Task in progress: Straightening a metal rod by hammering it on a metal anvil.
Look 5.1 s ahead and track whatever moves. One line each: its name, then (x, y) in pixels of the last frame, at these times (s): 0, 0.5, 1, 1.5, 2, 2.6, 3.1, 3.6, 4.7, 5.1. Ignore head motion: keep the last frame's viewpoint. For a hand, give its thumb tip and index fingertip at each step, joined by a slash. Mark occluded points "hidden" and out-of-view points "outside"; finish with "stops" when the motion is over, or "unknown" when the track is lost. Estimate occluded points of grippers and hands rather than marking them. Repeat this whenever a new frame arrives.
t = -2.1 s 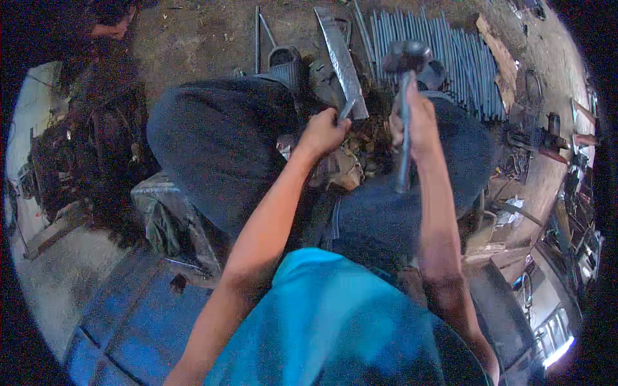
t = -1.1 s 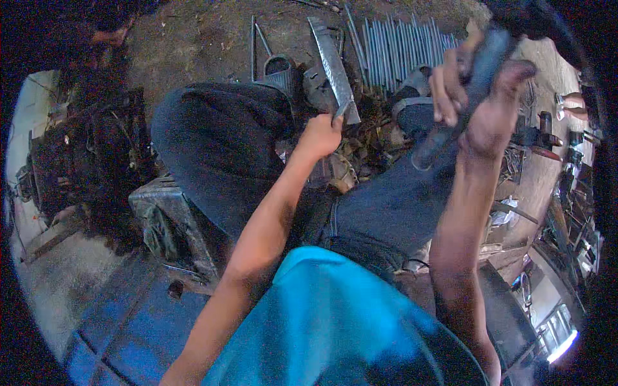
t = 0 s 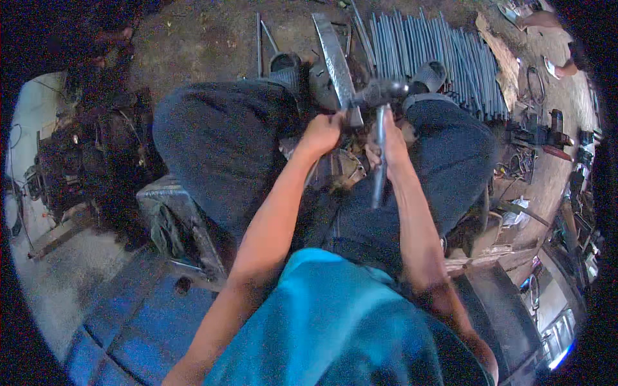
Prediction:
ball-peen hammer with steel handle: (381, 125) (374, 138) hidden hidden hidden hidden (406, 105) (456, 96) (458, 73) (378, 131)
gray metal rod: (325, 140) (366, 131) (399, 190) (414, 182) (416, 185) (336, 128) (331, 136) (328, 143) stops
left hand: (344, 110)/(336, 126) (368, 116)/(362, 141) (412, 187)/(399, 195) (412, 195)/(419, 141) (415, 192)/(408, 171) (344, 123)/(337, 112) (334, 119)/(328, 123) (348, 137)/(337, 136) (342, 145)/(330, 143) (341, 145)/(333, 142)
right hand: (388, 110)/(378, 135) (363, 129)/(360, 136) (361, 108)/(356, 115) (359, 115)/(355, 123) (349, 163)/(346, 170) (358, 133)/(356, 141) (385, 111)/(388, 117) (400, 112)/(418, 93) (447, 95)/(435, 92) (380, 140)/(379, 144)

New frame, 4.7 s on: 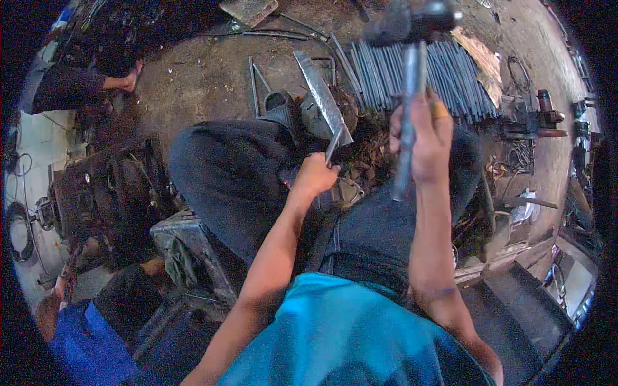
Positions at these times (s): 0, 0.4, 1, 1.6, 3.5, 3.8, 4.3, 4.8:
ball-peen hammer with steel handle: (414, 77) (366, 150) (369, 140) (404, 109) (376, 147) (426, 21) (375, 141) (425, 35)
left hand: (337, 169)/(326, 170) (336, 169)/(329, 168) (330, 159)/(319, 165) (330, 167)/(321, 168) (331, 170)/(323, 162) (333, 163)/(319, 159) (328, 164)/(327, 165) (332, 167)/(327, 165)
right hand: (407, 99)/(400, 99) (369, 158)/(370, 162) (367, 147)/(369, 160) (387, 132)/(385, 121) (366, 161)/(374, 162) (397, 64)/(397, 60) (360, 155)/(367, 149) (403, 77)/(401, 59)

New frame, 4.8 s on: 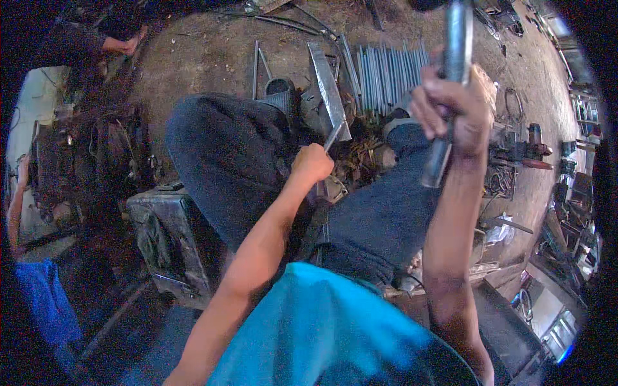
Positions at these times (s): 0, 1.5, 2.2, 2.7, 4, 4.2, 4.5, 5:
ball-peen hammer with steel handle: (457, 53) (364, 149) (356, 145) (358, 143) (369, 121) (366, 131) (375, 133) (355, 141)
right hand: (432, 83)/(430, 68) (353, 167)/(360, 166) (341, 165)/(354, 152) (345, 159)/(359, 145) (365, 127)/(359, 131) (359, 140)/(363, 140) (375, 133)/(369, 139) (354, 140)/(356, 145)

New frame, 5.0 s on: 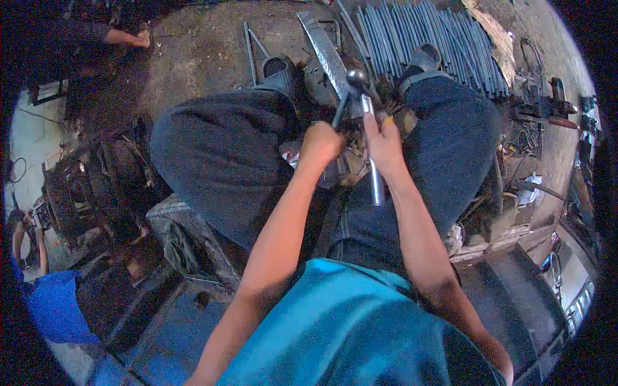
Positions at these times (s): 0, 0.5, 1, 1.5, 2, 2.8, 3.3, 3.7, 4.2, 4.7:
ball-peen hammer with steel handle: (368, 116) (376, 130) (375, 81) (362, 66) (356, 71) stops
gray metal rod: (328, 137) (325, 138) (326, 136) (328, 139) (304, 148) (311, 96) (312, 68) (308, 66) stops
left hand: (339, 137)/(328, 137) (347, 124)/(336, 129) (344, 126)/(334, 126) (342, 129)/(332, 131) (304, 89)/(309, 97) (316, 66)/(331, 76) (310, 48)/(328, 49) (305, 32)/(328, 48) (306, 39)/(325, 53) (309, 46)/(324, 55)
right hand: (367, 114)/(371, 119) (364, 124)/(362, 130) (369, 78)/(367, 90) (365, 50)/(375, 46) (372, 54)/(379, 57) (366, 67)/(375, 67) stops

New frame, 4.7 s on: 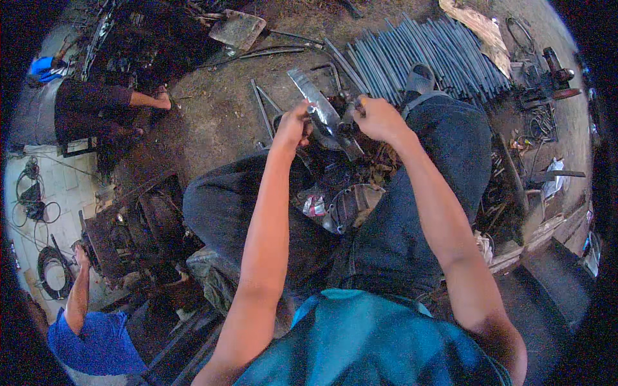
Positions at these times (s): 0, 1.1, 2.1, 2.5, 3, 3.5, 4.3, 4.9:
gray metal rod: (305, 125) (308, 116) (421, 112) (432, 129) (404, 115) (416, 111) (415, 82) (416, 155)
left hand: (302, 104)/(318, 108) (253, 91)/(253, 95) (268, 99)/(264, 100) (273, 102)/(268, 104) (272, 104)/(269, 105) (274, 104)/(270, 103) (290, 99)/(288, 96) (299, 106)/(291, 105)
right hand: (354, 113)/(364, 107) (293, 118)/(303, 115) (453, 65)/(468, 89) (443, 71)/(455, 81) (490, 77)/(491, 100) (504, 93)/(503, 116) (491, 114)/(490, 124) (486, 149)/(477, 159)

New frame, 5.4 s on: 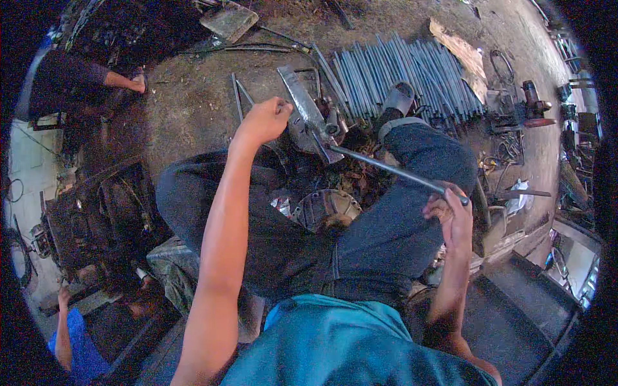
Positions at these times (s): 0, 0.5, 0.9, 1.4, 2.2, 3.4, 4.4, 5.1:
ball-peen hammer with steel handle: (330, 121) (330, 121) (330, 121) (330, 121) (330, 116) (290, 159) (291, 139) (273, 139)
gray metal rod: (396, 172) (381, 173) (379, 183) stops
left hand: (290, 106)/(281, 106) (294, 111)/(288, 111) (296, 112)/(288, 112) (302, 114)/(297, 114) (315, 125)/(305, 122) (293, 160)/(287, 176) (316, 155)/(300, 162) (296, 151)/(290, 168)
right hand: (450, 190)/(441, 184) (423, 210)/(422, 190) (405, 218)/(413, 200) (368, 179)/(375, 168) (362, 176)/(363, 173) (358, 171)/(363, 165) (364, 173)/(368, 167) (362, 169)/(369, 168)

